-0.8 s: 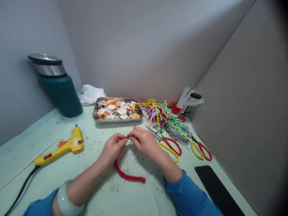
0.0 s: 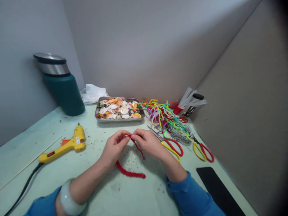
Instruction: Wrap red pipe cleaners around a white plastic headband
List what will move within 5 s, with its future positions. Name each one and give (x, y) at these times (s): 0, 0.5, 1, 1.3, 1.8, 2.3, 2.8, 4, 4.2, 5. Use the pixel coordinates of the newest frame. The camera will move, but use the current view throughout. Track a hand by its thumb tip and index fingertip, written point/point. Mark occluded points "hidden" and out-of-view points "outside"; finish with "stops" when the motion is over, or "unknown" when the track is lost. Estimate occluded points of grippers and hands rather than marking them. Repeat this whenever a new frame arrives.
red pipe cleaner: (135, 143) (134, 143) (134, 147) (136, 144) (136, 131) (135, 134) (135, 134) (135, 130) stops
left hand: (131, 137)/(131, 135) (132, 137)/(131, 137) (133, 136)/(129, 140) (133, 136)/(128, 141) (132, 138)/(129, 142) (131, 137)/(129, 139) (132, 137)/(130, 140) (131, 135)/(129, 139) (133, 136)/(132, 138) (132, 139)/(133, 141)
right hand: (132, 136)/(133, 142) (135, 137)/(132, 137) (134, 141)/(130, 137) (134, 139)/(132, 138) (132, 137)/(133, 141) (135, 137)/(133, 139) (133, 139)/(132, 140) (133, 135)/(134, 140) (133, 134)/(134, 138) (131, 136)/(132, 139)

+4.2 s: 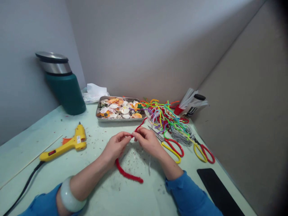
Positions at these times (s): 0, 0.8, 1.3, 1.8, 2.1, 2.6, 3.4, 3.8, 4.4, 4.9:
white plastic headband: (134, 137) (134, 139) (136, 142) (138, 143) (138, 143) (138, 143) (138, 141) (138, 137) stops
red pipe cleaner: (136, 130) (135, 130) (135, 130) (135, 129) (135, 130) (136, 130) (132, 141) (131, 137) (134, 143) (134, 145)
left hand: (134, 136)/(132, 138) (133, 139)/(133, 141) (133, 140)/(134, 144) (133, 139)/(134, 145) (133, 140)/(134, 145) (133, 141)/(133, 146) (133, 138)/(130, 143) (130, 135)/(128, 138) stops
right hand: (133, 133)/(135, 138) (132, 135)/(133, 139) (132, 135)/(135, 139) (132, 134)/(135, 139) (132, 134)/(135, 139) (131, 135)/(135, 141) (133, 138)/(132, 138) (132, 140)/(134, 141) (134, 138)/(133, 140) (133, 140)/(131, 139)

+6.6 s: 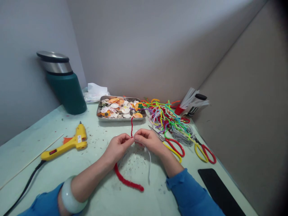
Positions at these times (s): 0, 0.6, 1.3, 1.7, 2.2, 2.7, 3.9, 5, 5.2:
red pipe cleaner: (132, 131) (137, 134) (136, 133) (137, 137) (138, 135) (137, 132) (134, 134) (135, 141) (135, 142)
left hand: (136, 138)/(132, 143) (135, 136)/(133, 141) (135, 139)/(133, 141) (134, 139)/(132, 141) (134, 139)/(133, 139) (136, 138)/(134, 142) (136, 140)/(135, 144) (133, 137)/(133, 137) (133, 136)/(133, 138)

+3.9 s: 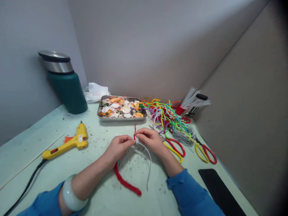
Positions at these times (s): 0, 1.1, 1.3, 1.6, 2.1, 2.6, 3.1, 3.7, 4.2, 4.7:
white plastic headband: (140, 143) (140, 139) (139, 138) (138, 137) (138, 138) (137, 138) (137, 138) (135, 139) (138, 141) (141, 142)
red pipe cleaner: (135, 134) (135, 141) (135, 142) (135, 140) (135, 144) (135, 144) (134, 146) (137, 133) stops
left hand: (137, 139)/(135, 144) (134, 136)/(134, 137) (134, 136)/(133, 138) (134, 136)/(133, 137) (135, 136)/(133, 139) (135, 136)/(133, 139) (133, 135)/(132, 139) (134, 137)/(133, 141) (134, 135)/(131, 142) (137, 138)/(134, 143)
right hand: (137, 135)/(134, 135) (135, 141)/(135, 143) (135, 139)/(135, 143) (138, 132)/(136, 137) (134, 142)/(134, 136) (136, 142)/(133, 135) (134, 142)/(134, 141) (133, 138)/(139, 146) (134, 135)/(137, 145) (134, 133)/(138, 147)

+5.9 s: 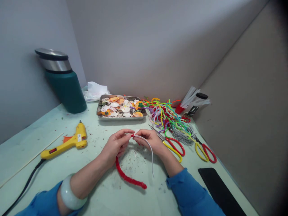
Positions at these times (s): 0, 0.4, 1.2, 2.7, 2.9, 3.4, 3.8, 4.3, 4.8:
red pipe cleaner: (133, 136) (133, 139) (133, 135) (135, 136) (135, 137) (136, 136) (134, 137) (132, 143) (132, 143)
right hand: (134, 138)/(135, 141) (134, 139)/(134, 143) (135, 134)/(136, 137) (137, 130)/(138, 140) (136, 132)/(140, 141) (136, 132)/(139, 140) (137, 132)/(136, 138) (134, 140)/(133, 142) (135, 143)/(133, 144)

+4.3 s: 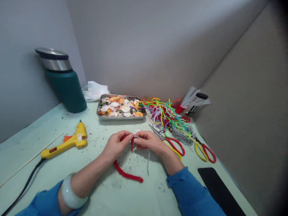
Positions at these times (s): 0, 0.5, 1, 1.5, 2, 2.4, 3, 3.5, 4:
white plastic headband: (138, 137) (137, 137) (135, 138) (136, 138) (134, 138) (136, 138) (136, 139) (138, 141) (140, 143)
red pipe cleaner: (132, 142) (132, 143) (131, 143) (132, 139) (136, 133) (134, 138) (132, 134) (134, 132) (136, 137)
left hand: (134, 135)/(134, 138) (133, 134)/(132, 139) (133, 134)/(130, 140) (133, 134)/(130, 140) (134, 135)/(132, 140) (134, 139)/(134, 138) (133, 138)/(132, 140) (135, 140)/(135, 143) (136, 142)/(135, 144)
right hand: (134, 139)/(133, 142) (135, 143)/(133, 143) (133, 142)/(137, 137) (133, 139)/(136, 140) (132, 138)/(138, 143) (136, 140)/(137, 141) (135, 140)/(136, 143) (134, 136)/(135, 137) (137, 132)/(139, 135)

